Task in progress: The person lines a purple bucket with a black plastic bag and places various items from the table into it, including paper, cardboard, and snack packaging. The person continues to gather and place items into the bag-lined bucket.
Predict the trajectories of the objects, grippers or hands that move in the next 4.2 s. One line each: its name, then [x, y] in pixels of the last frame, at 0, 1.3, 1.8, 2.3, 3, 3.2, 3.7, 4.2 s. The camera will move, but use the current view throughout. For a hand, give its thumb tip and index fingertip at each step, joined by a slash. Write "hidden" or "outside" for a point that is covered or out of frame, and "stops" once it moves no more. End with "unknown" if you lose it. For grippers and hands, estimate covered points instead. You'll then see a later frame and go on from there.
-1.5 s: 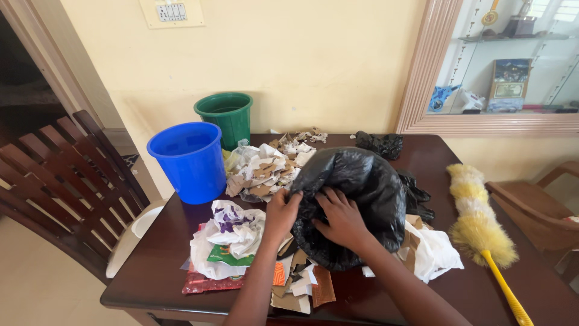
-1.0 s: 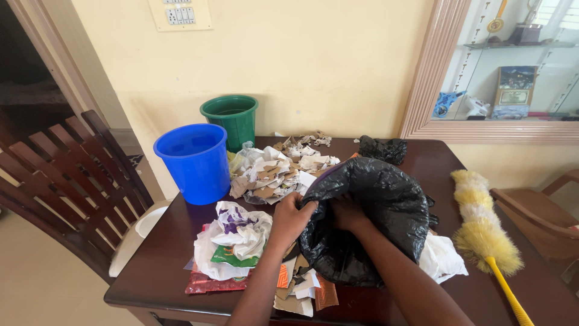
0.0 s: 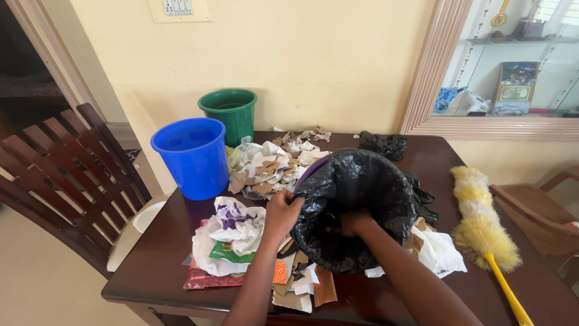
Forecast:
purple bucket lined with black plastic bag: [354, 210] [352, 210] [352, 210] [352, 212] [347, 208] [347, 205] [342, 202] [341, 198]
left hand: [300, 200]/[294, 207] [303, 198]/[295, 201] [303, 199]/[294, 202] [304, 195]/[297, 200] [291, 183]/[293, 193] [285, 186]/[285, 196] [289, 187]/[285, 187] [276, 183]/[278, 178]
right hand: [329, 232]/[338, 219] [327, 176]/[325, 175] [317, 156]/[313, 148] [306, 172]/[319, 162] [370, 163]/[385, 162] [375, 162]/[392, 165] stops

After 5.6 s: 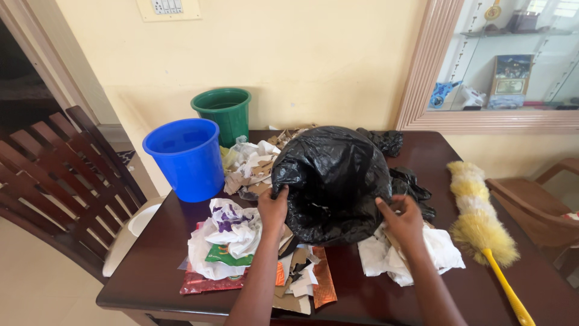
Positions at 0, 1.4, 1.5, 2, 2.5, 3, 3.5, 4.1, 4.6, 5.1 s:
purple bucket lined with black plastic bag: [331, 187] [333, 199] [336, 201] [343, 206] [346, 214] [343, 207] [342, 203] [342, 203] [333, 205] [331, 214]
left hand: [286, 186]/[286, 192] [288, 207]/[288, 203] [290, 207]/[290, 203] [295, 205]/[294, 199] [294, 206]/[293, 202] [293, 202]/[292, 201] [290, 197]/[287, 198] [292, 200]/[290, 200] [285, 204]/[283, 197] [281, 211]/[278, 202]
right hand: [379, 200]/[389, 199] [318, 222]/[325, 212] [320, 220]/[329, 214] [329, 220]/[327, 214] [327, 194]/[329, 168] [330, 204]/[329, 189] [326, 227]/[332, 217] [319, 226]/[313, 211] [312, 218]/[311, 204] [304, 224]/[314, 210]

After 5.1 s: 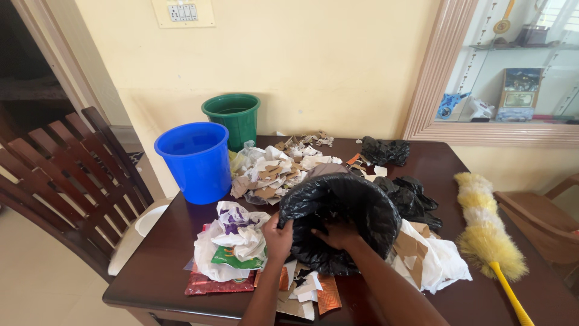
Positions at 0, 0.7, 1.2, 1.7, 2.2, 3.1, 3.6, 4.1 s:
purple bucket lined with black plastic bag: [340, 223] [344, 221] [334, 205] [319, 190] [329, 202] [328, 208] [330, 212] [328, 213]
white plastic bag with purple print: [241, 228] [241, 228] [241, 228] [241, 228] [241, 228] [243, 222] [243, 221] [229, 214]
left hand: [291, 217]/[289, 209] [294, 218]/[290, 207] [288, 208]/[286, 201] [279, 206]/[278, 201] [289, 213]/[288, 212] [260, 235]/[242, 210] [231, 222]/[228, 211] [206, 224]/[207, 213]
right hand: [313, 232]/[322, 219] [313, 215]/[314, 195] [329, 214]/[323, 207] [339, 247]/[351, 235] [355, 231]/[368, 218] [357, 235]/[369, 224] [357, 237]/[367, 229] [356, 238]/[366, 230]

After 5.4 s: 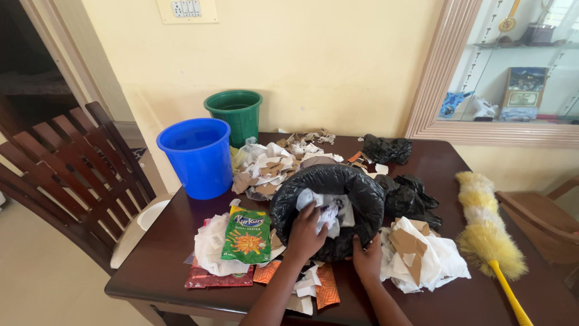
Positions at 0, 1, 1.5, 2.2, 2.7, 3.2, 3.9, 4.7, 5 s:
purple bucket lined with black plastic bag: [327, 211] [314, 209] [318, 209] [325, 206] [327, 206] stops
white plastic bag with purple print: [325, 210] [325, 208] [321, 205] [310, 220] stops
green Kurkure snack packet: [247, 235] [247, 235] [247, 235] [247, 235] [247, 235] [228, 232] [228, 214] [299, 223] [324, 211]
left hand: [326, 225]/[318, 208] [309, 212]/[315, 203] [317, 227]/[317, 208] [291, 256]/[278, 241] [304, 253]/[297, 255] [258, 249]/[227, 233] [232, 234]/[225, 226] [288, 244]/[286, 238] [313, 227]/[312, 220]
right hand: [356, 236]/[364, 228] [351, 237]/[346, 237] [355, 234]/[351, 237] [360, 234]/[356, 234] stops

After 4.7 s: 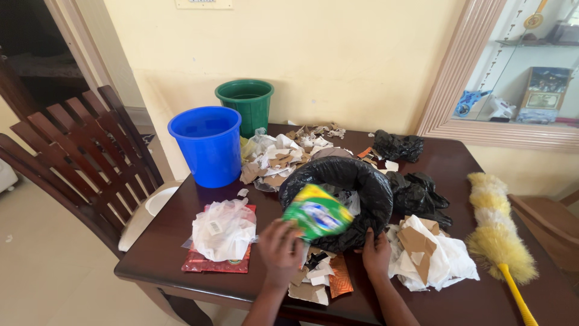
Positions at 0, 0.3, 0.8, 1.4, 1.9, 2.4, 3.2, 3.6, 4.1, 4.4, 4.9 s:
green Kurkure snack packet: [317, 214] [337, 204] [340, 196] [337, 195] [337, 196] [336, 196] [328, 200] stops
left hand: [297, 235]/[295, 229] [322, 219]/[321, 213] [323, 210]/[324, 210] [342, 216]/[336, 194] [340, 219]/[335, 199] [345, 223]/[334, 202] [246, 214]/[238, 213] [237, 234]/[219, 222] [229, 230]/[219, 224] [213, 228]/[212, 219] [199, 228]/[198, 218]

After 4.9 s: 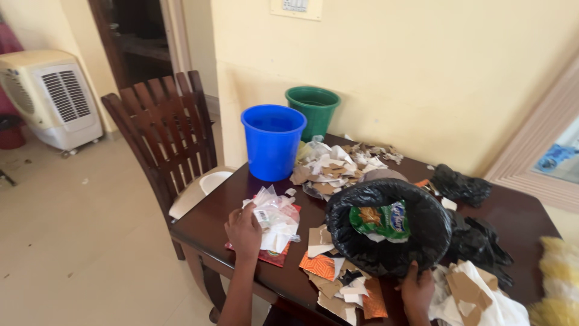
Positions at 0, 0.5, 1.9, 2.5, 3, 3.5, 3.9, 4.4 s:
clear plastic pouch: [273, 210] [271, 210] [402, 231] [402, 225] [400, 225] stops
left hand: [251, 215]/[253, 205] [252, 216]/[255, 209] [379, 237]/[391, 233] [390, 244]/[393, 234] [399, 252]/[393, 241] [405, 256]/[394, 230] [403, 251]/[391, 227] [398, 253]/[390, 225]

